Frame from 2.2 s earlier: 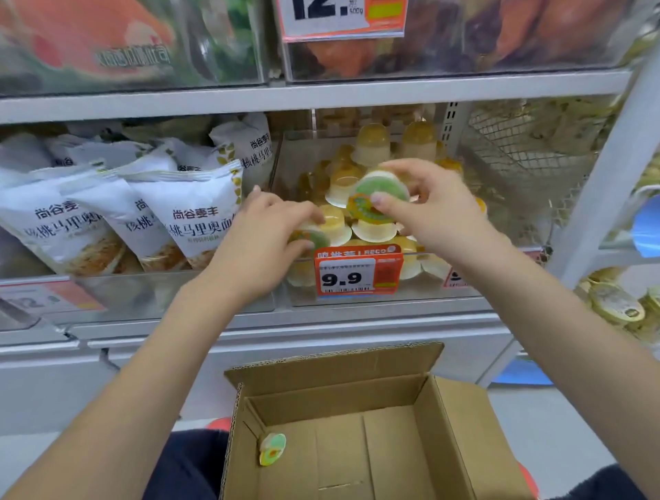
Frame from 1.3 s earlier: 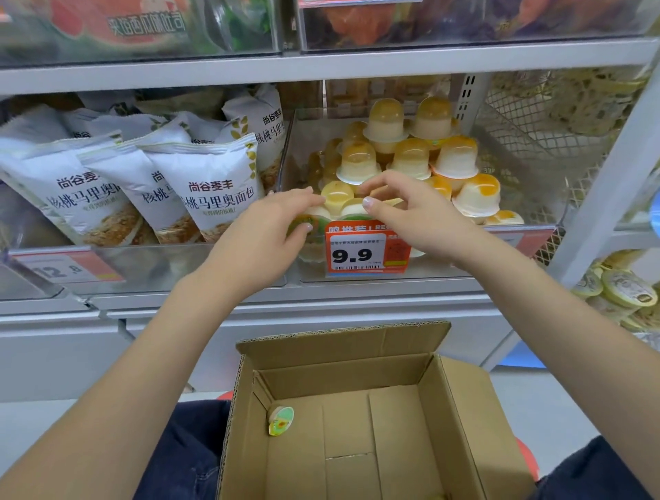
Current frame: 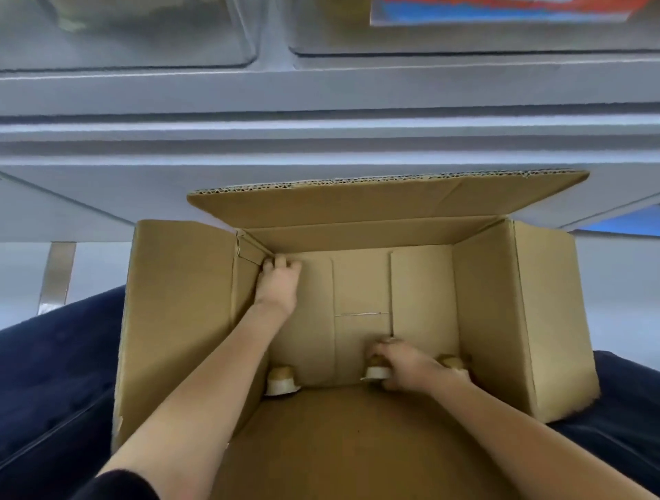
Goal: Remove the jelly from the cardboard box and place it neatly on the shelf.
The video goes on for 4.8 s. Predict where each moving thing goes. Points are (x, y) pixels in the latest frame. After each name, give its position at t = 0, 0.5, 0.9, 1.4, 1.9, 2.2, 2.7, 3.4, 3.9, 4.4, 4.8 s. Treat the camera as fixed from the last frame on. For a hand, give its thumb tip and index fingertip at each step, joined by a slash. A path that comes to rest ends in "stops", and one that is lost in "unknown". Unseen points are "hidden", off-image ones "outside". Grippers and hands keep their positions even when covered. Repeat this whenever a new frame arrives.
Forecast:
green-lidded jelly cup: (303, 353) (335, 336) hidden hidden hidden hidden hidden hidden hidden hidden hidden
green-lidded jelly cup: (377, 369) (392, 319) outside hidden hidden hidden hidden hidden hidden hidden hidden
green-lidded jelly cup: (280, 381) (280, 381) (280, 381) (280, 381) (280, 381) (280, 381) (280, 381) (280, 381) (304, 356) (335, 322) (471, 261)
green-lidded jelly cup: (453, 366) (453, 366) (453, 366) (453, 366) (453, 366) (453, 366) (453, 366) (453, 366) (448, 374) (436, 337) (572, 273)
left hand: (278, 288)/(291, 263) (341, 304)/(351, 283) (454, 288)/(541, 122) unknown
right hand: (380, 379)/(365, 351) (390, 324)/(382, 301) (577, 226)/(538, 159) unknown

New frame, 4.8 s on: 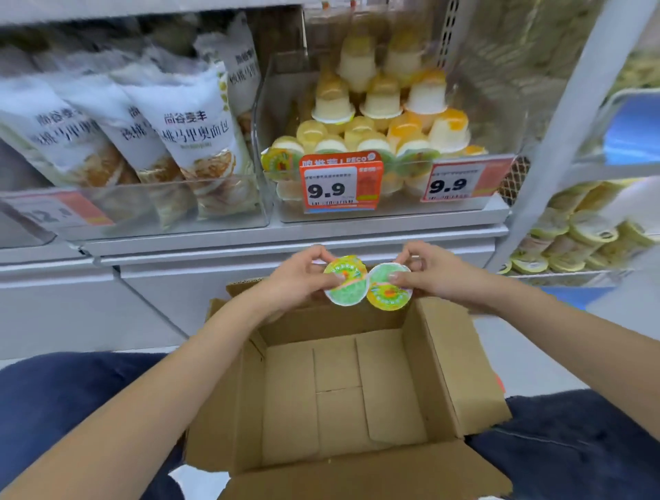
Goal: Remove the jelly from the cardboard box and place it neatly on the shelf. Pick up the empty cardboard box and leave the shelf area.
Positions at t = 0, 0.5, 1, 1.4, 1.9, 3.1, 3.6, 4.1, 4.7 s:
green-lidded jelly cup: (345, 281) (462, 95) (473, 127) (471, 140) (465, 141) (454, 145) stops
green-lidded jelly cup: (389, 287) (507, 99) (503, 133) (493, 137) (494, 137) (496, 140) stops
left hand: (344, 281)/(338, 272) (441, 112)/(442, 85) (467, 137)/(465, 118) (461, 136)/(475, 112) (445, 138)/(459, 108) (378, 145)/(340, 142) (390, 169)/(372, 127) (366, 208)/(367, 184) (243, 363)/(227, 330)
right hand: (384, 279)/(395, 276) (501, 93)/(492, 66) (500, 129)/(483, 118) (492, 140)/(485, 117) (502, 142)/(485, 111) (489, 159)/(486, 114) (462, 177)/(461, 132) (453, 212)/(444, 166) (452, 383)/(457, 345)

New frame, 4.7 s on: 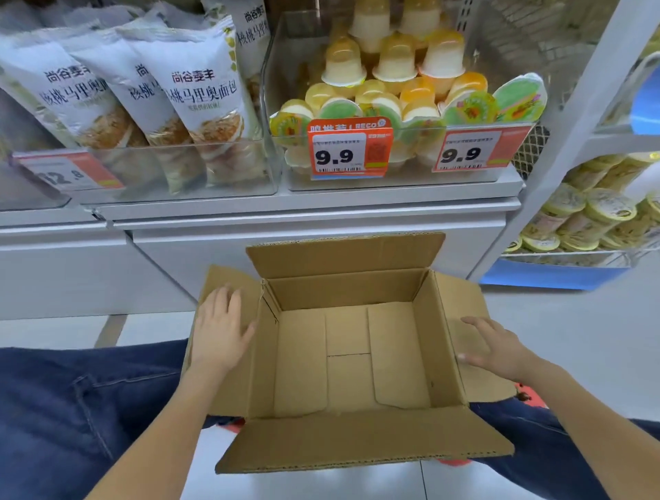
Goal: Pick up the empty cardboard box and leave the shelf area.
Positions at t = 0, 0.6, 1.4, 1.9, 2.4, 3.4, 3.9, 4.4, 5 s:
open cardboard box: (349, 354) (348, 356) (378, 360) (423, 376) (524, 396) outside outside outside outside
left hand: (250, 328)/(235, 296) (234, 328)/(231, 294) (284, 326)/(282, 282) (337, 332)/(339, 282) (451, 318)/(472, 259) outside outside unknown
right hand: (454, 354)/(460, 319) (461, 357)/(481, 332) (527, 376)/(524, 325) (605, 424)/(598, 361) outside outside outside unknown

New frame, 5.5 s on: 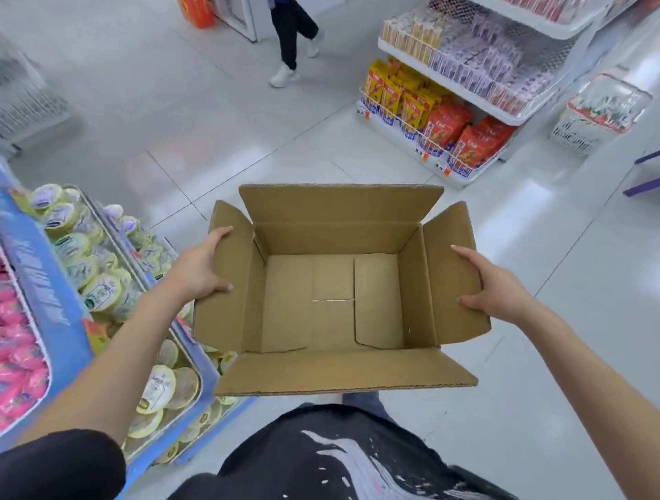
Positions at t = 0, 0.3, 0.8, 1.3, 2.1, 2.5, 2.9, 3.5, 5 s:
open cardboard box: (334, 297) (330, 251) (272, 175) (226, 108) (185, 34) outside outside outside (361, 31)
left hand: (234, 288)/(231, 226) (238, 259)/(224, 203) (195, 200)/(169, 159) (163, 136)/(132, 103) (128, 45)/(107, 20) outside outside outside (339, 23)/(351, 12)
right hand: (457, 295)/(452, 244) (437, 233)/(425, 189) (351, 144)/(334, 112) (287, 76)/(269, 55) (240, 17)/outside outside outside outside (378, 48)/(389, 43)

